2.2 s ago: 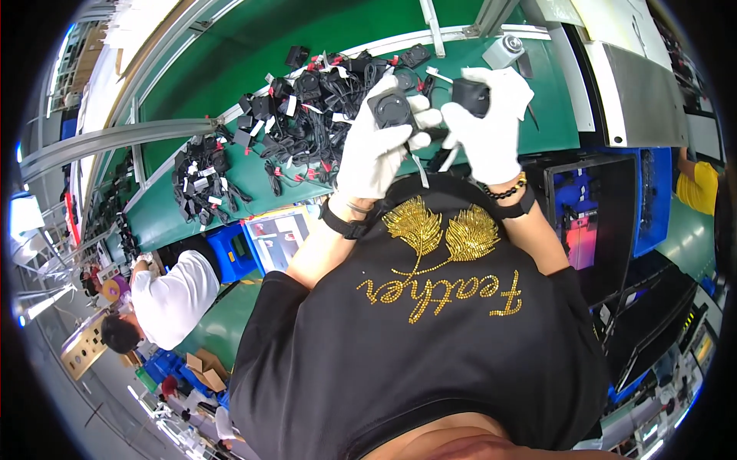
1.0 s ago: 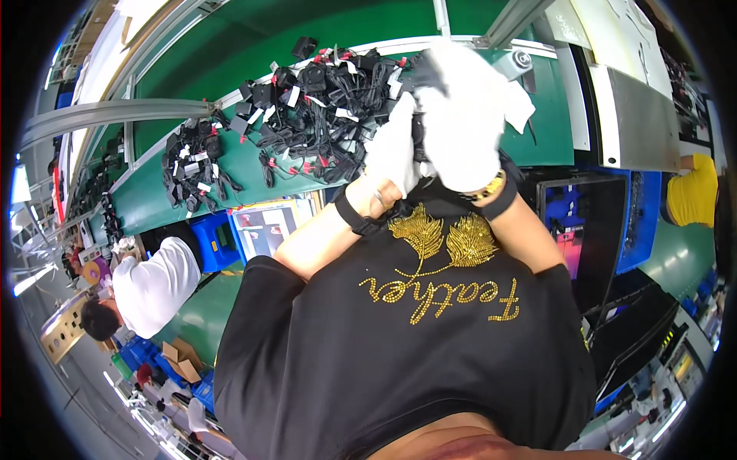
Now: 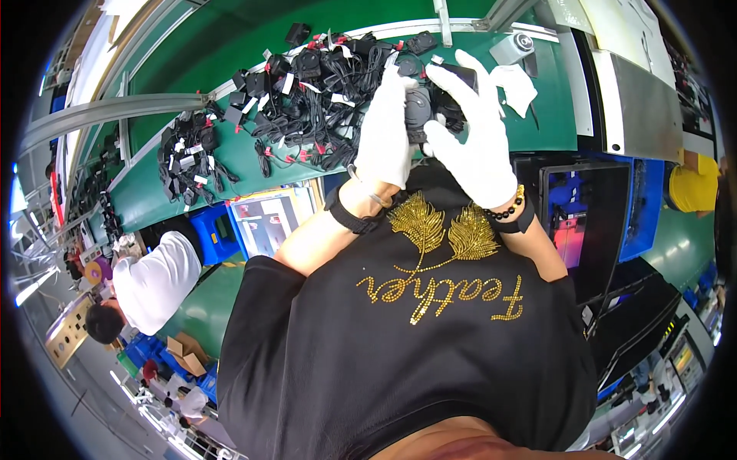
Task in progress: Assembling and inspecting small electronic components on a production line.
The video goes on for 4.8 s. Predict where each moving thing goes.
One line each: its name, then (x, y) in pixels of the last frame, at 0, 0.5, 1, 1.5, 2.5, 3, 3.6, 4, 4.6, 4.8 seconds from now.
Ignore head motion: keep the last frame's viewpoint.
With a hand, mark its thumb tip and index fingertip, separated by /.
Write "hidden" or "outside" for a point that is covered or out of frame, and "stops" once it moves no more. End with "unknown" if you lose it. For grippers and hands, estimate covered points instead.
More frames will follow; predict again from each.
black power adapter with cable: (417, 109) (391, 98) (406, 105) (443, 77) (498, 33) (523, 15) (603, 104) (637, 171) (646, 318) hidden
black power adapter with cable: (451, 92) (455, 99) (444, 82) (495, 94) (469, 105) (581, 28) (627, 132) (659, 207) (640, 341) hidden
left hand: (382, 79)/(417, 87) (363, 69)/(384, 64) (449, 118)/(403, 65) (365, 26)/outside (484, 60)/(495, 30) (465, 116)/(461, 88) (609, 150)/(625, 70) (636, 157)/(639, 132) (579, 203)/(581, 198) (536, 192)/(536, 187)
right hand: (439, 125)/(432, 74) (459, 125)/(467, 64) (419, 143)/(467, 74) (545, 74)/(458, 32) (496, 83)/(461, 61) (610, 29)/outside (641, 127)/(611, 83) (664, 210)/(658, 162) (649, 356)/(653, 324) (610, 272)/(603, 259)

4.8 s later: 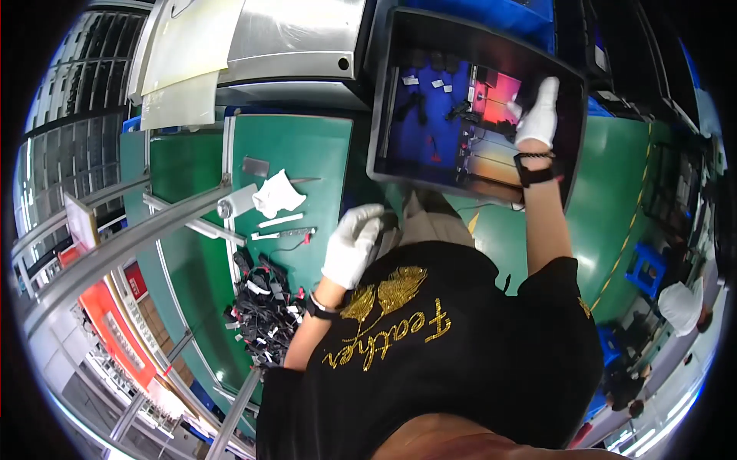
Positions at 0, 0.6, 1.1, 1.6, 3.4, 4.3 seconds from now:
black power adapter with cable: hidden hidden hidden (238, 382) (272, 363) (255, 375)
left hand: (375, 223)/(378, 209) (370, 247)/(368, 243) (254, 296)/(251, 295) (237, 388)/(233, 372) (265, 369)/(257, 360) (249, 383)/(240, 364)
right hand: (552, 81)/(533, 77) (468, 50)/(501, 64) (342, 147)/(323, 133) (227, 278)/(219, 268) (286, 326)/(277, 321) (250, 359)/(229, 339)

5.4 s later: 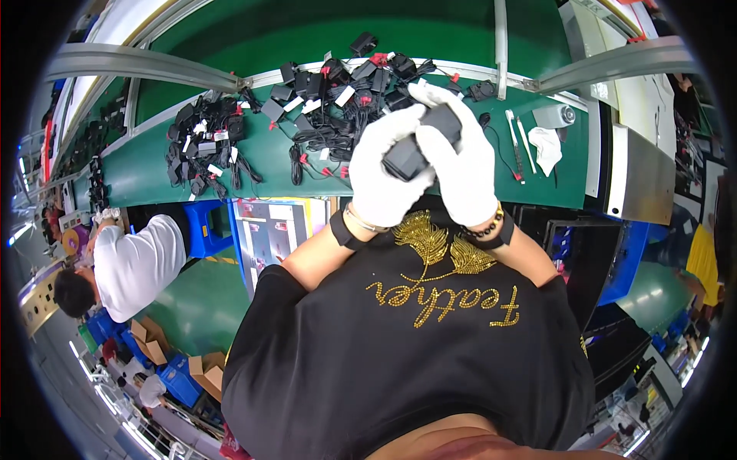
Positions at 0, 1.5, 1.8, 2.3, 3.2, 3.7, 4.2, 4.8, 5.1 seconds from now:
black power adapter with cable: (407, 158) (398, 106) (458, 93) (456, 105) (454, 130) (582, 74) (561, 115) (577, 111) (515, 98)
black power adapter with cable: (440, 127) (434, 94) (490, 94) (490, 104) (490, 127) (620, 89) (595, 132) (611, 136) (550, 108)
left hand: (434, 161)/(414, 118) (441, 126)/(418, 89) (424, 124)/(447, 93) (518, 120)/(512, 102) (448, 92)/(463, 90) (440, 127)/(459, 134) (458, 127)/(471, 113) (439, 124)/(447, 133) (407, 117)/(418, 105)
right hand: (417, 138)/(429, 89) (437, 148)/(455, 87) (522, 94)/(485, 68) (510, 124)/(471, 97) (450, 151)/(491, 101) (575, 93)/(527, 56) (605, 130)/(568, 87) (627, 140)/(590, 86) (575, 116)/(530, 81)

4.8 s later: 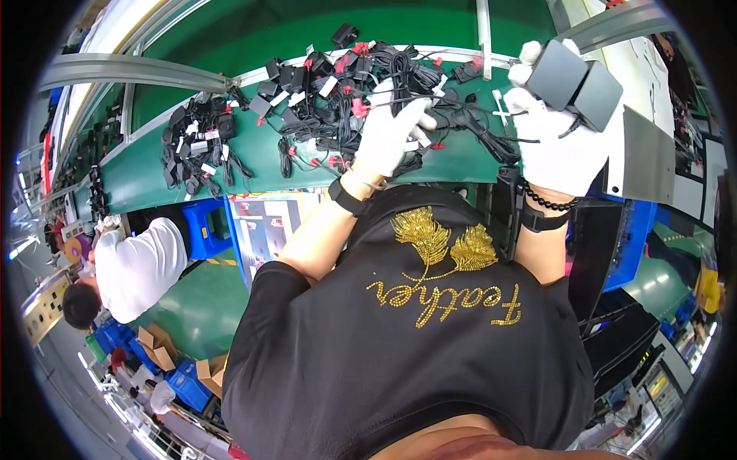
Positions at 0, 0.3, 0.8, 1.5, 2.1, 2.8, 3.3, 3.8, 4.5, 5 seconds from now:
black power adapter with cable: (557, 75) (496, 72) (459, 85) (481, 60) (523, 50) (529, 12) (659, 292) (650, 368) hidden hidden
black power adapter with cable: (597, 97) (532, 79) (488, 83) (514, 67) (560, 68) (588, 34) (661, 317) (641, 390) hidden hidden
left hand: (419, 104)/(430, 114) (386, 100)/(397, 88) (360, 74)/(358, 57) (340, 68)/(347, 55) (324, 71)/(336, 52) (396, 107)/(400, 103) (378, 89)/(390, 91) (356, 55)/(357, 75) (330, 57)/(321, 73) (327, 95)/(331, 89)
right hand: (615, 100)/(568, 48) (559, 84)/(509, 54) (517, 82)/(469, 65) (545, 74)/(500, 45) (582, 78)/(537, 43) (633, 35)/outside unknown

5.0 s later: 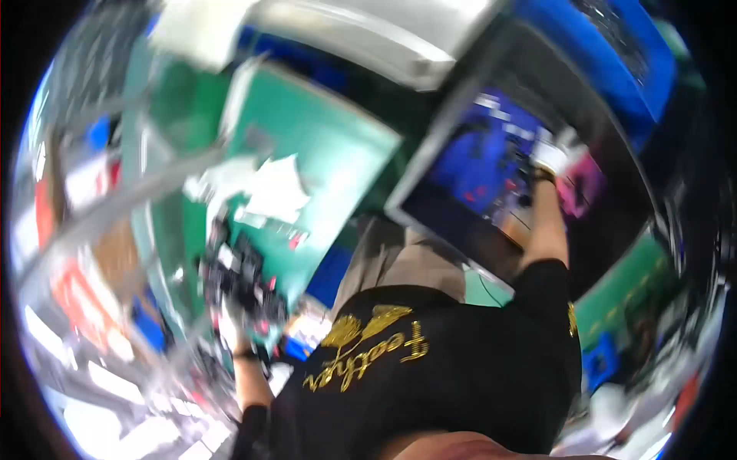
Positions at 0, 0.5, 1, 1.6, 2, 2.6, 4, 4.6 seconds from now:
black power adapter with cable: hidden hidden (211, 352) (225, 350) (207, 347) (208, 349) (203, 257) (36, 265)
black power adapter with cable: hidden hidden hidden hidden (164, 345) (190, 353) (252, 213) hidden
left hand: (226, 305)/(228, 291) (211, 297)/(208, 294) (213, 353)/(207, 338) (212, 350)/(214, 337) (192, 351)/(194, 336) (194, 357)/(192, 332) (193, 285)/(230, 206) unknown
right hand: (539, 123)/(569, 123) (504, 141)/(519, 108) (210, 250)/(201, 232) (227, 262)/(222, 248) (172, 359)/(155, 333) (198, 372)/(178, 338) (249, 253)/(236, 172) unknown

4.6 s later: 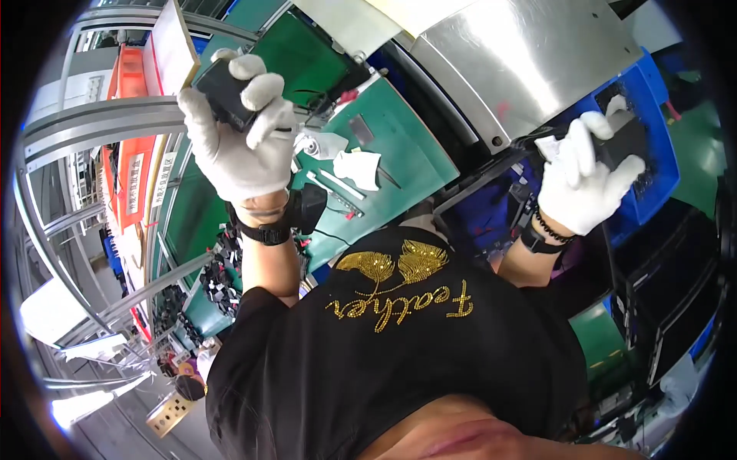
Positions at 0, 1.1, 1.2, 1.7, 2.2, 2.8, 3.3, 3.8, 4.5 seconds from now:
black power adapter with cable: (228, 94) (378, 139) (376, 148) (341, 176) (321, 209) (334, 198) (339, 191) (360, 166) hidden
black power adapter with cable: (622, 140) (432, 128) (422, 135) (373, 163) (342, 193) (354, 192) (348, 172) (395, 182) (369, 230)
left hand: (170, 109)/(218, 56) (383, 168)/(380, 106) (388, 181)/(379, 116) (363, 192)/(356, 145) (350, 220)/(313, 183) (359, 217)/(346, 182) (360, 191)/(328, 169) (326, 235)/(323, 206) (385, 186)/(402, 169)
right hand: (643, 176)/(615, 99) (421, 161)/(450, 98) (415, 165)/(438, 110) (383, 190)/(389, 144) (344, 206)/(346, 164) (364, 211)/(354, 178) (358, 171)/(354, 128) (421, 162)/(373, 138) (358, 227)/(364, 190)

